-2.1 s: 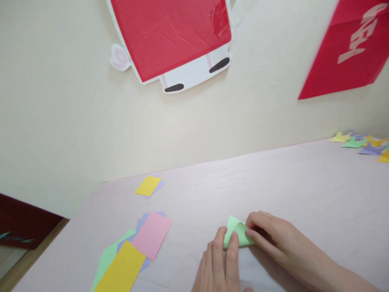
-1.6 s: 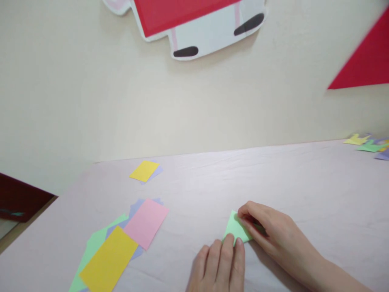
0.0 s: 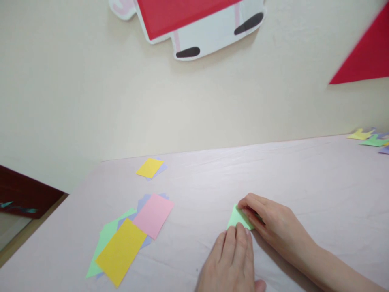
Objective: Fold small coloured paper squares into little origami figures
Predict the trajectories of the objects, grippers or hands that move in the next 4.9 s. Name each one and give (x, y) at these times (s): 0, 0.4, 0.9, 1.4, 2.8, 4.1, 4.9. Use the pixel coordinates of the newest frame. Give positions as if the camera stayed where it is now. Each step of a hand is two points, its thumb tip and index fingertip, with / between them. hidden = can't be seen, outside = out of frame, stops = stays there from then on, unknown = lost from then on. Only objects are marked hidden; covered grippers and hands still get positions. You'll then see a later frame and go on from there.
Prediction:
light green paper square: (239, 220) (239, 219) (243, 219) (244, 219) (249, 224) (250, 235) (250, 227)
left hand: (261, 273)/(246, 231) (265, 271)/(247, 231) (263, 266)/(247, 232) (260, 266)/(250, 232) (229, 250)/(239, 214) (252, 232)/(248, 246) (238, 225)/(235, 217)
right hand: (246, 208)/(243, 215) (249, 209)/(244, 214) (255, 225)/(245, 214) (274, 224)/(256, 205) (264, 231)/(258, 226) (263, 218)/(260, 220) (263, 215)/(255, 204)

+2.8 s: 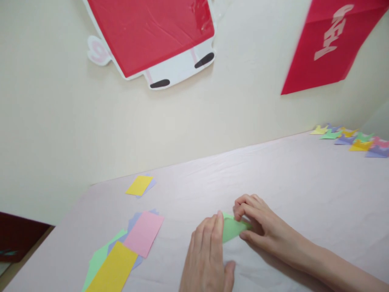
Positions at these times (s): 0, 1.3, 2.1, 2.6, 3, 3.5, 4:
light green paper square: (232, 227) (231, 237) (230, 230) (226, 238) (222, 225) stops
left hand: (217, 256)/(221, 219) (231, 234)/(233, 249) (220, 229)/(218, 222) (205, 246)/(221, 229) (205, 255)/(216, 236) (209, 252)/(219, 232) (212, 251)/(224, 232)
right hand: (246, 231)/(239, 228) (239, 219)/(239, 222) (240, 216)/(233, 207) (242, 238)/(239, 249) (230, 221)/(234, 230) (227, 215)/(224, 219) (226, 214)/(224, 219)

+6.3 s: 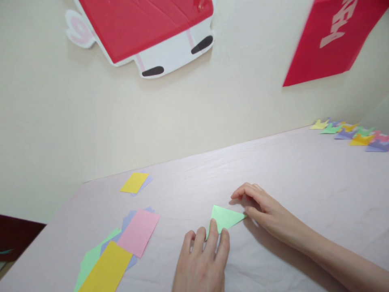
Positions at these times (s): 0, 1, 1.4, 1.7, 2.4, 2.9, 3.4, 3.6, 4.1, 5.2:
light green paper square: (224, 218) (222, 221) (227, 232) (225, 232) (216, 222) (216, 222) (217, 222) (217, 222) (217, 220) (218, 218)
left hand: (219, 248)/(224, 232) (190, 261)/(201, 237) (216, 256)/(221, 216) (238, 277)/(220, 223) unknown
right hand: (249, 212)/(233, 204) (233, 231)/(222, 214) (239, 218)/(236, 231) (237, 237)/(235, 241) (222, 215)/(221, 218) (221, 211)/(218, 214) (219, 210)/(217, 215) (220, 211)/(218, 215) (220, 209)/(217, 213) (237, 221)/(218, 208)

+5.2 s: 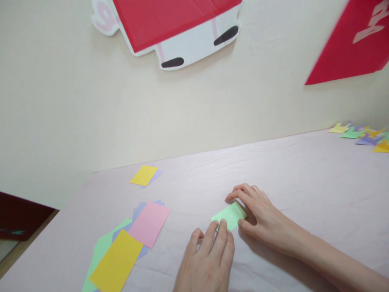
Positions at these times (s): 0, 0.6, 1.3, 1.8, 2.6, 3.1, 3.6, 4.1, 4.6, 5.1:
light green paper square: (229, 217) (229, 217) (230, 220) (243, 231) (249, 247) (239, 229) stops
left hand: (244, 273)/(229, 234) (253, 286)/(231, 237) (216, 237)/(214, 211) (222, 223)/(233, 229) (222, 249)/(240, 243) (236, 265)/(240, 243) (232, 258)/(239, 239) (232, 257)/(238, 238) (234, 258)/(239, 239) outside/(242, 241)
right hand: (249, 220)/(229, 206) (240, 220)/(230, 206) (247, 226)/(238, 212) (249, 261)/(241, 239) (269, 252)/(259, 261) (248, 221)/(245, 226) (243, 219)/(242, 222) (240, 216)/(237, 219) (240, 216)/(236, 220) (244, 230)/(236, 227)

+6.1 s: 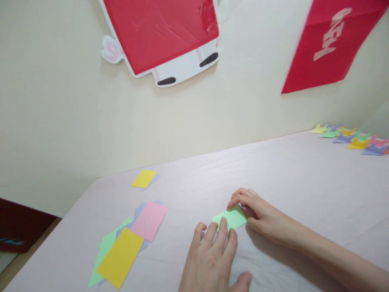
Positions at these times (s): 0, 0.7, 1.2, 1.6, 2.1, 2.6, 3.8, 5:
light green paper square: (230, 220) (228, 221) (224, 224) (227, 210) (232, 202) (226, 211) (227, 207) (227, 217)
left hand: (251, 274)/(234, 232) (230, 269)/(225, 245) (222, 274)/(223, 250) (210, 254)/(205, 230) (229, 212)/(229, 207) (218, 202)/(212, 207) (223, 207)/(217, 199) (226, 211)/(227, 215)
right hand: (256, 222)/(230, 213) (241, 228)/(230, 214) (235, 216)/(236, 219) (236, 207)/(241, 216) (243, 193)/(237, 201) (238, 209)/(232, 190) (237, 213)/(235, 218) (235, 210)/(238, 214)

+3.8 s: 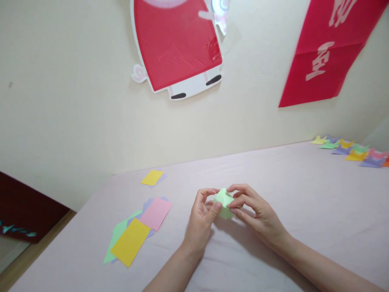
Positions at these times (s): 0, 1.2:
light green paper square: (224, 203) (224, 212)
left hand: (221, 202)/(216, 196) (223, 206)/(224, 210)

